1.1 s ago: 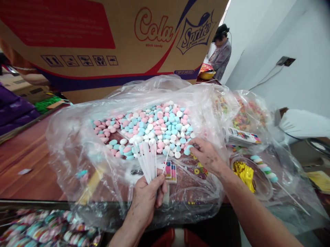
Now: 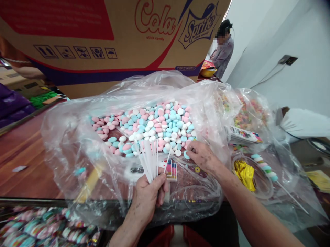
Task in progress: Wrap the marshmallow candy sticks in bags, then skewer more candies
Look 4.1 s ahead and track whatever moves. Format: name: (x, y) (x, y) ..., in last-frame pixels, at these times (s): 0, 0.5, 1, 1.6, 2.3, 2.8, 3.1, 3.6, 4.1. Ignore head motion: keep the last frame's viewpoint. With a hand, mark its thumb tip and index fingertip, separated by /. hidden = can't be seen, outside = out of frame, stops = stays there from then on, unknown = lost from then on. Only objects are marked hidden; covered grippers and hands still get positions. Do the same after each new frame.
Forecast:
bunch of white plastic sticks: (150, 165) (162, 167) (170, 166) (171, 166) (170, 167) (169, 167) (166, 166) stops
skewer of blue and pink marshmallows: (168, 161) (178, 165) (181, 167) (182, 167) (180, 167) (178, 168) (175, 167) stops
pair of blue marshmallows: (187, 154) (189, 159) (192, 152) (192, 151) (189, 152) (185, 155) (180, 161) (173, 167) (175, 167)
left hand: (165, 172)/(166, 180) (172, 177)/(172, 188) (174, 178)/(175, 188) (174, 177)/(173, 190) (173, 178)/(173, 189) (173, 179)/(173, 189) (171, 178)/(173, 181) (169, 175)/(169, 183) (170, 176)/(172, 181)
right hand: (189, 152)/(188, 155) (190, 160)/(188, 158) (192, 153)/(191, 150) (193, 153)/(190, 148) (191, 157)/(186, 152) (188, 159)/(184, 154) (183, 164)/(178, 161) (201, 149)/(195, 149) (196, 148)/(192, 149)

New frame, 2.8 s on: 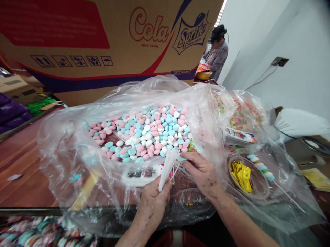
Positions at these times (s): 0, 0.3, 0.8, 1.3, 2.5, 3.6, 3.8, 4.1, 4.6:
bunch of white plastic sticks: (167, 171) (163, 169) (160, 168) (161, 168) (167, 169) (166, 169) (166, 170) (165, 170) (157, 170)
pair of blue marshmallows: (181, 158) (177, 164) (171, 171) (172, 171) (175, 173) (175, 173) (175, 174) (174, 173) (169, 172)
orange-red gummy rings: hidden hidden hidden hidden (183, 153) (183, 154) (182, 155) (181, 157) (171, 164)
left hand: (170, 182)/(170, 193) (168, 181)/(170, 185) (166, 179)/(167, 187) (167, 180)/(169, 185) (169, 182)/(171, 188) (169, 182)/(171, 189) (169, 181)/(171, 189) (169, 181)/(167, 196) (167, 181)/(167, 189)
right hand: (184, 162)/(180, 157) (179, 168)/(174, 164) (198, 151)/(192, 152) (193, 151)/(189, 151) (184, 159)/(182, 156) (186, 157)/(182, 151) (186, 156)/(181, 154) (186, 157)/(180, 155) (185, 158)/(178, 152)

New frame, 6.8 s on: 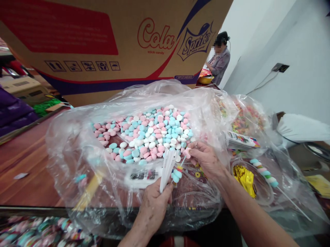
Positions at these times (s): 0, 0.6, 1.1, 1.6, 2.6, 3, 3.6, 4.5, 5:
bunch of white plastic sticks: (167, 172) (166, 171) (165, 171) (161, 171) (159, 171) (159, 171) (169, 174) (164, 173) (153, 174)
skewer of blue and pink marshmallows: (178, 169) (177, 169) (177, 170) (173, 172) (174, 170) (174, 169) (181, 175) (177, 173) (170, 170)
pair of blue marshmallows: (176, 176) (175, 175) (175, 176) (171, 177) (171, 176) (172, 176) (178, 180) (174, 178) (169, 176)
orange-red gummy rings: (179, 169) (178, 168) (177, 169) (176, 169) (174, 170) (174, 169) (181, 175) (177, 173) (170, 170)
pair of pink marshmallows: (187, 153) (183, 155) (181, 161) (177, 169) (176, 164) (176, 164) (184, 170) (179, 169) (172, 164)
yellow gummy ring: hidden hidden hidden hidden hidden hidden (191, 157) (182, 163) (173, 157)
left hand: (171, 184)/(172, 197) (170, 183)/(169, 197) (171, 183)/(170, 194) (170, 182)/(168, 192) (168, 182)/(167, 195) (168, 183)/(167, 195) (172, 187)/(172, 199) (172, 184)/(170, 197) (169, 182)/(167, 192)
right hand: (188, 151)/(189, 152) (185, 155)/(182, 155) (185, 161)/(178, 159) (183, 173)/(173, 165) (199, 171)/(200, 175) (202, 178)/(196, 177) (192, 159)/(190, 155) (190, 171)/(180, 165) (191, 149)/(186, 148)

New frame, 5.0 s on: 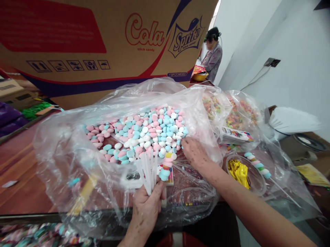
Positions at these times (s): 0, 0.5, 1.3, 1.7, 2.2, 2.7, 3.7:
bunch of white plastic sticks: (148, 174) (147, 173) (149, 173) (156, 172) (162, 170) (161, 170) (158, 173)
skewer of blue and pink marshmallows: (166, 168) (165, 167) (166, 167) (172, 169) (175, 169) (174, 169) (172, 169)
pair of blue marshmallows: (164, 174) (164, 174) (165, 174) (169, 176) (172, 176) (171, 176) (169, 176)
orange-red gummy rings: (166, 168) (165, 167) (166, 167) (172, 169) (174, 170) (174, 169) (171, 171)
pair of pink marshmallows: (168, 163) (167, 161) (168, 162) (174, 164) (177, 165) (176, 164) (173, 167)
yellow gummy ring: (169, 156) (168, 154) (169, 154) (175, 157) (178, 158) (178, 159) (174, 162)
blue and white marshmallow pair: hidden hidden (180, 157) (185, 149) (182, 150) (179, 152) (175, 158)
left hand: (164, 180)/(163, 190) (164, 179)/(162, 193) (164, 180)/(163, 195) (166, 182)/(165, 196) (168, 183)/(166, 197) (166, 182)/(165, 196) (166, 182)/(167, 192)
right hand: (187, 147)/(182, 145) (175, 155)/(172, 155) (183, 159)/(177, 158) (184, 152)/(181, 150) (184, 150)/(183, 148) (182, 154)/(177, 148) (179, 162)/(171, 155)

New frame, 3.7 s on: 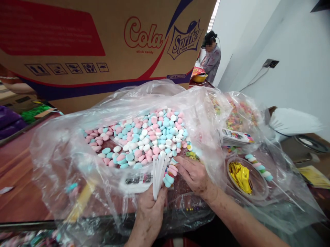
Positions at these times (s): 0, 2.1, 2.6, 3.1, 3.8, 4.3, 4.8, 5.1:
bunch of white plastic sticks: (158, 177) (152, 174) (151, 174) (153, 173) (156, 160) (156, 164) stops
skewer of blue and pink marshmallows: (172, 173) (272, 171) stops
single white plastic stick: hidden (164, 170) (165, 172) (168, 171) (166, 162) (167, 165) stops
pair of blue marshmallows: (169, 180) (275, 173) stops
pair of pink marshmallows: (173, 170) (266, 164) stops
blue and white marshmallow pair: (175, 161) (259, 157) stops
left hand: (166, 187)/(167, 197) (164, 181)/(167, 197) (166, 181)/(167, 196) (167, 182)/(165, 200) (167, 168)/(167, 181) (167, 170)/(168, 182) (168, 171)/(169, 181) (169, 171)/(169, 177)
right hand: (179, 166)/(171, 158) (181, 150)/(177, 146) (185, 158)/(184, 159) (187, 161)/(185, 166) (192, 146)/(188, 142) (186, 158)/(183, 157) (184, 160)/(181, 165) (182, 158)/(181, 163)

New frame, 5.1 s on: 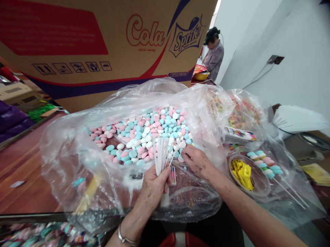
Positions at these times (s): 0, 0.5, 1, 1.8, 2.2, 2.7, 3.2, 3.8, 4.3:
bunch of white plastic sticks: (160, 158) (161, 159) (165, 160) (170, 159) (170, 159) (169, 159) (170, 160) (167, 160) (166, 160)
single white plastic stick: (171, 160) (172, 160) (176, 159) (179, 161) (179, 161) (178, 161) (178, 161) (176, 160) (175, 160)
light blue marshmallows: hidden (181, 158) (187, 151) (191, 145) (191, 147) (191, 144) (190, 144) (186, 145) (184, 145)
left hand: (171, 167)/(172, 173) (172, 166)/(171, 177) (172, 170)/(171, 180) (173, 170)/(172, 181) (173, 170)/(172, 180) (172, 170)/(173, 179) (173, 170)/(172, 181) (172, 168)/(173, 175) (171, 169)/(171, 179)
right hand: (184, 155)/(183, 160) (183, 160)/(181, 157) (186, 154)/(184, 149) (190, 148)/(189, 142) (192, 146)/(190, 144) (192, 144)/(191, 141) (190, 147)/(188, 141) (190, 146)/(187, 139) (189, 148)/(184, 142)

